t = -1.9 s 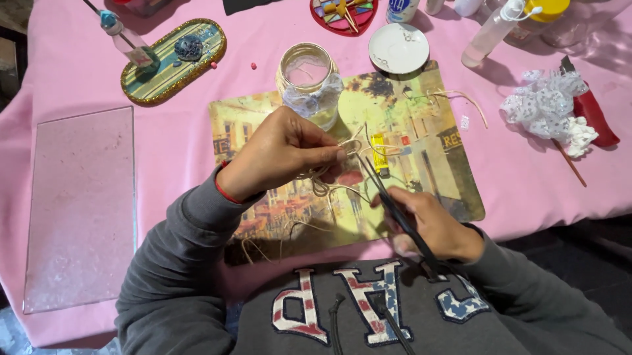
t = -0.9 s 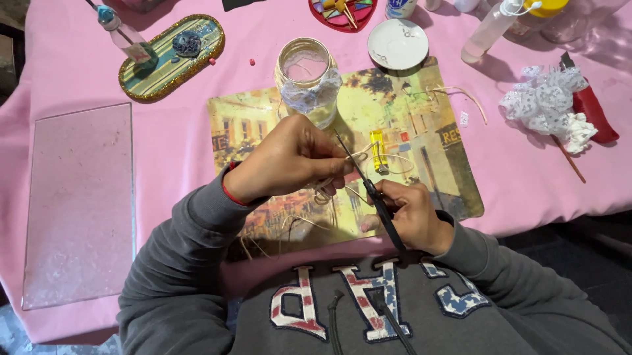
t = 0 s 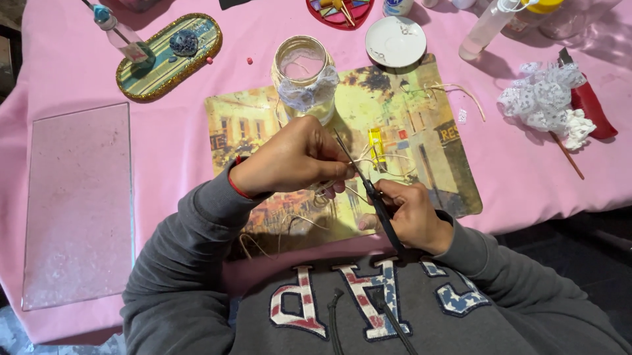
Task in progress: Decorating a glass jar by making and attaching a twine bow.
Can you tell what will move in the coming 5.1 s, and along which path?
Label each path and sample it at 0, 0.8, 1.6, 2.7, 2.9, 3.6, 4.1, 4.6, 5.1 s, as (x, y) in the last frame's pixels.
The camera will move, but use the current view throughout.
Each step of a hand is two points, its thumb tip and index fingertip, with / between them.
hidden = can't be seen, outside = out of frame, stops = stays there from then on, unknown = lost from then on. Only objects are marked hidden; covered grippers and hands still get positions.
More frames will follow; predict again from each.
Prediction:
black-handled scissors: (370, 188) (373, 194) (423, 129) (404, 124) stops
twine bow: (342, 174) (347, 189) (300, 159) (324, 117) (321, 108) (312, 92) (317, 88) (318, 88) (320, 84)
long strand of twine: (333, 209) (325, 228) (333, 195) stops
left hand: (343, 172)/(348, 177) (356, 181)/(356, 190) (308, 93)/(333, 156) (319, 119)/(315, 107) (318, 114)/(319, 107) (296, 96)/(296, 86) (315, 98)/(300, 72) (309, 96)/(300, 74) (313, 98)/(313, 82)
right hand: (358, 221)/(371, 205) (357, 228)/(373, 214) (451, 157)/(458, 130) (336, 136)/(346, 122) (349, 98)/(340, 61) (331, 90)/(324, 82) (324, 88)/(321, 78) (348, 56)/(339, 44) (329, 82)/(331, 73)

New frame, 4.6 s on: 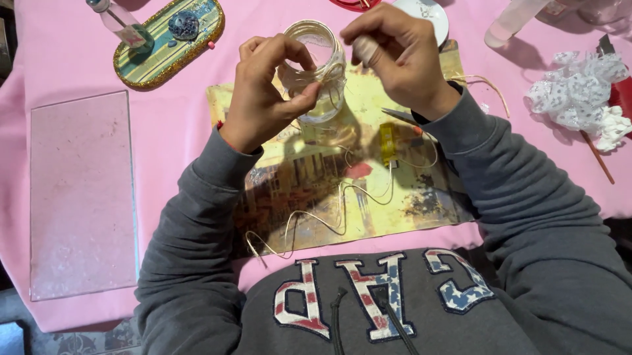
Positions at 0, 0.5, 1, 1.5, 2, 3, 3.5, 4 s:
left hand: (316, 89)/(307, 66) (320, 91)/(320, 75) (319, 84)/(308, 61) (320, 93)/(307, 63) (316, 84)/(308, 64) (316, 87)/(313, 77) (316, 87)/(313, 77) (324, 84)/(317, 80)
right hand: (357, 47)/(348, 35) (337, 74)/(339, 65) (329, 80)/(344, 72) (329, 77)/(333, 55) (329, 77)/(332, 53) (340, 93)/(341, 90) (347, 110)/(345, 102) (363, 106)/(358, 99)

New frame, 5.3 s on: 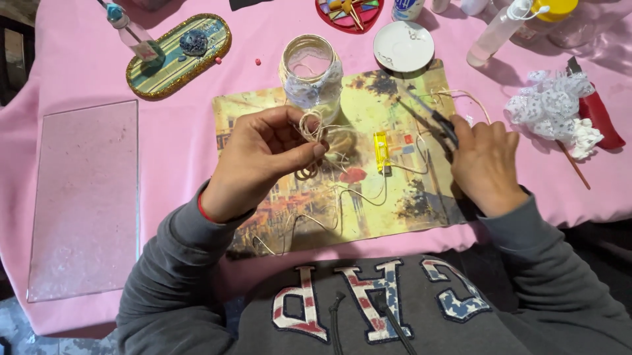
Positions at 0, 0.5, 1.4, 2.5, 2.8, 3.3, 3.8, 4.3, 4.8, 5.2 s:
black-handled scissors: (439, 120) (416, 166) (388, 173) (386, 181) (388, 181) (388, 181) (392, 183) (432, 133) stops
twine bow: (318, 143) (320, 152) (335, 157) (337, 155) (338, 159) (338, 163) (332, 155) (308, 103) (327, 84) (328, 87)
left hand: (319, 154)/(316, 135) (320, 162)/(317, 153) (335, 168)/(332, 160) (337, 166)/(334, 159) (340, 172)/(337, 165) (338, 173)/(337, 166) (332, 166)/(329, 159) (311, 110)/(314, 97) (322, 86)/(329, 74) (318, 85)/(325, 74)
right hand: (463, 141)/(457, 115) (411, 202)/(394, 153) (375, 219)/(360, 179) (363, 220)/(370, 206) (373, 224)/(371, 203) (372, 223)/(371, 204) (372, 221)/(378, 209) (425, 168)/(444, 141) stops

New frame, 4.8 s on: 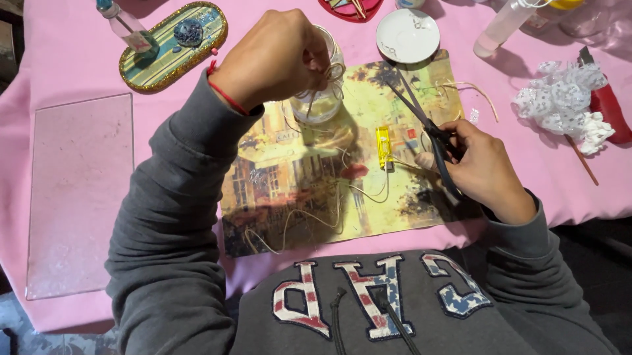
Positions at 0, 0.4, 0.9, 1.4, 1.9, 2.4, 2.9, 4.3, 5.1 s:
left hand: (320, 82)/(327, 69) (316, 80)/(323, 69) (312, 82)/(317, 71) (315, 83)/(308, 62) (315, 85)/(314, 60) (322, 80)/(325, 38) stops
right hand: (423, 162)/(438, 138) (425, 161)/(440, 138) (426, 162)/(441, 136) (427, 163)/(443, 137) (428, 164)/(441, 136) (432, 164)/(452, 133) (455, 162)/(452, 130) (458, 158)/(457, 131) (453, 144)/(459, 130)

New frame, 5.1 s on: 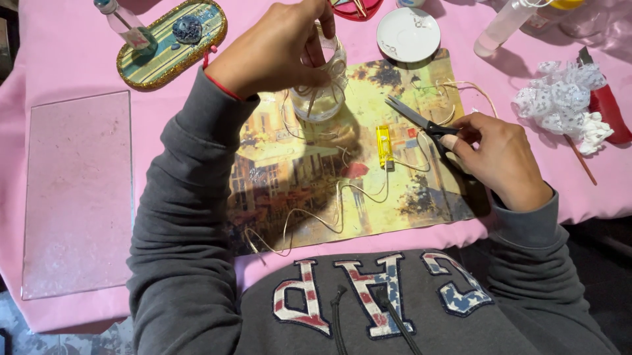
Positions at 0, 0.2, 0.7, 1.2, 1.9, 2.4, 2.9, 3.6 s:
twine bow: (326, 79) (326, 81) (338, 153) (345, 149) (346, 137) (347, 129) (358, 132) (381, 137)
long strand of twine: (341, 190) (341, 190) (341, 190) (341, 190) (341, 190) (341, 190) (341, 190) (331, 178)
short piece of twine: (474, 86) (474, 86) (474, 86) (474, 86) (474, 86) (474, 86) (474, 86) (456, 80)
short piece of twine: (285, 122) (285, 122) (285, 122) (285, 122) (289, 115) (279, 128) (227, 165) (270, 148)
left hand: (320, 78)/(325, 35) (319, 77)/(321, 51) (315, 97)/(300, 93) (336, 169)/(334, 150) (298, 136)/(292, 131) (293, 172)/(296, 168) (254, 148)/(234, 157) (325, 214)/(322, 201)
right hand: (453, 142)/(459, 128) (457, 135)/(463, 123) (461, 127)/(463, 115) (399, 155)/(397, 144) (395, 85)/(385, 78) (341, 164)/(343, 152) (345, 161)/(345, 150) (462, 91)/(459, 83)

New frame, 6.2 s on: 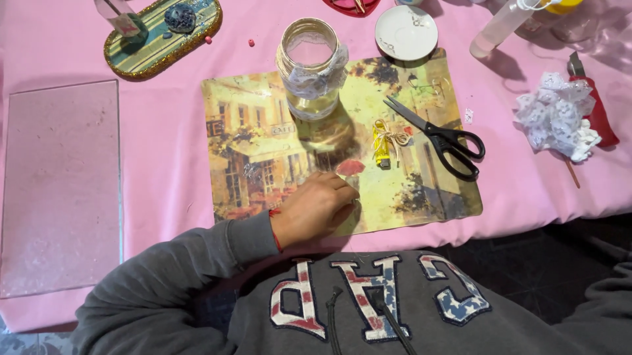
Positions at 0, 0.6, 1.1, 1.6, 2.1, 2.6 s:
left hand: (350, 209)/(349, 201) (353, 209)/(351, 202) (351, 215)/(356, 205) (337, 191)/(350, 180) (225, 0)/outside (272, 217)/(277, 199)

